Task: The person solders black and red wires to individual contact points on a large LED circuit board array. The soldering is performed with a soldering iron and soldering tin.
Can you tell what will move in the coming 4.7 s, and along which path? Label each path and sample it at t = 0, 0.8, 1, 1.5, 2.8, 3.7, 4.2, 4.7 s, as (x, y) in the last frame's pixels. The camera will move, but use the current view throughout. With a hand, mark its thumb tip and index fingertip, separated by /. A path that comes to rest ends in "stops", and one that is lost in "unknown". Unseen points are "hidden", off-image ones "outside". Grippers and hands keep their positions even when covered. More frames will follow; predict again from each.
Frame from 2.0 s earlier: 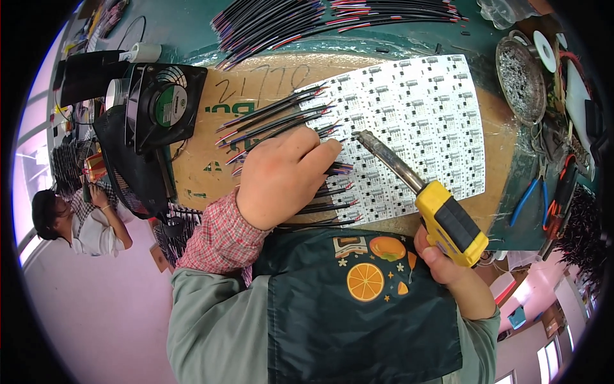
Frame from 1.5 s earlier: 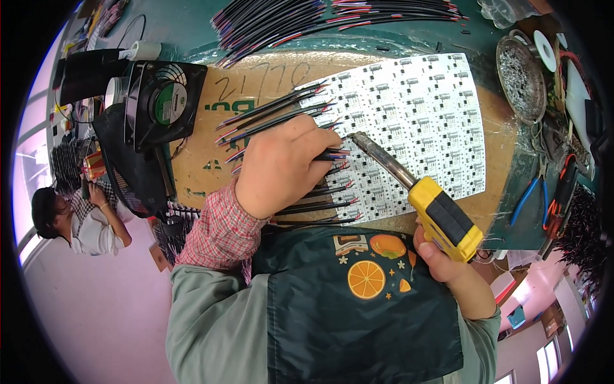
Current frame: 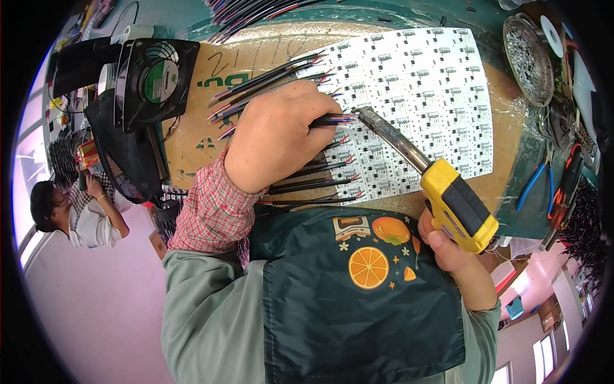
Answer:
yellow soldering gun: (447, 194) (455, 200) (452, 204) (445, 203) (449, 204) (455, 205) (466, 183) (459, 160)
white LED circuit board panel: (405, 111) (405, 111) (405, 111) (405, 111) (405, 111) (405, 111) (400, 113) (398, 100)
handful of blue-tipped black wires: (328, 120) (312, 140) (332, 143) (334, 140) (341, 136) (344, 137) (332, 130) (315, 144)
left hand: (324, 123)/(331, 113) (319, 136)/(320, 114) (333, 144)/(334, 130) (335, 142)/(329, 132) (338, 141)/(331, 132) (337, 145)/(334, 132) (338, 141)/(334, 126) (320, 146)/(328, 122)
right hand: (421, 238)/(422, 194) (431, 241)/(432, 235) (429, 243)/(431, 235) (423, 244)/(427, 237) (427, 248)/(428, 211) (431, 248)/(431, 215) (440, 235)/(434, 173) (435, 217)/(427, 155)

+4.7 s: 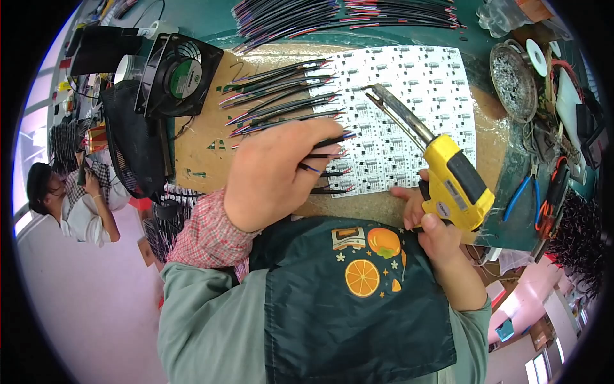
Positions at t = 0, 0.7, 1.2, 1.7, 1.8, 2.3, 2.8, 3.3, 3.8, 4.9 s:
yellow soldering gun: (447, 169) (430, 211) (428, 208) (435, 212) (436, 215) (430, 213) (434, 214) (445, 222) (432, 228) (432, 229)
handful of blue-tipped black wires: (323, 148) (336, 149) (334, 150) (334, 149) (334, 150) (332, 147) (335, 148) (325, 137) (338, 167) (339, 167)
left hand: (327, 151)/(336, 129) (339, 154)/(335, 146) (337, 153)/(335, 144) (338, 152)/(335, 145) (339, 152)/(335, 144) (338, 152)/(335, 144) (340, 152)/(337, 144) (327, 141)/(332, 129) (338, 171)/(339, 166) (339, 169)/(337, 167)
right hand: (426, 219)/(419, 167) (413, 252)/(415, 217) (411, 247)/(414, 220) (413, 253)/(415, 233) (414, 253)/(416, 243) (413, 254)/(415, 223) (413, 253)/(415, 242) (422, 257)/(423, 245) (413, 265)/(417, 256) (414, 265)/(416, 253)

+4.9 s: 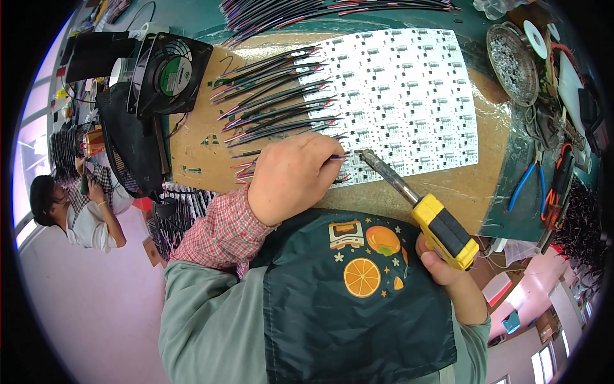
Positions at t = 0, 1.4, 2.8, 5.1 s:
yellow soldering gun: (435, 220) (436, 220) (429, 232) (482, 181)
handful of blue-tipped black wires: (335, 157) (336, 156) (339, 179) (266, 15)
left hand: (335, 160)/(333, 158) (338, 161)/(335, 156) (339, 179)/(339, 176) (275, 24)/(281, 7)
right hand: (417, 259)/(419, 245) (417, 258)/(421, 246) (415, 265)/(418, 240) (461, 218)/(457, 171)

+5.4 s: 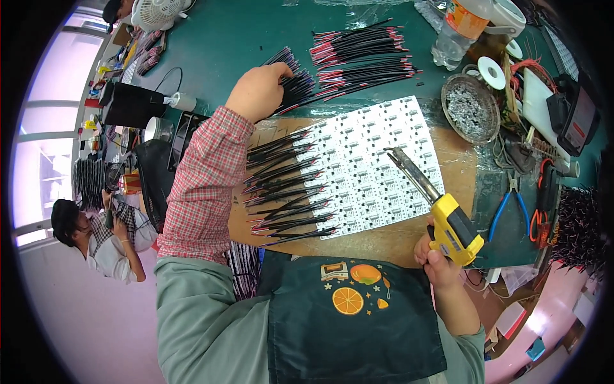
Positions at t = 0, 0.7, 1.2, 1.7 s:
bunch of red-tipped black wires: (365, 74) (379, 70) (382, 66) (376, 65)
left hand: (279, 83)/(287, 73) (366, 75)/(361, 58) (367, 76)/(370, 57) (363, 62)/(365, 51)

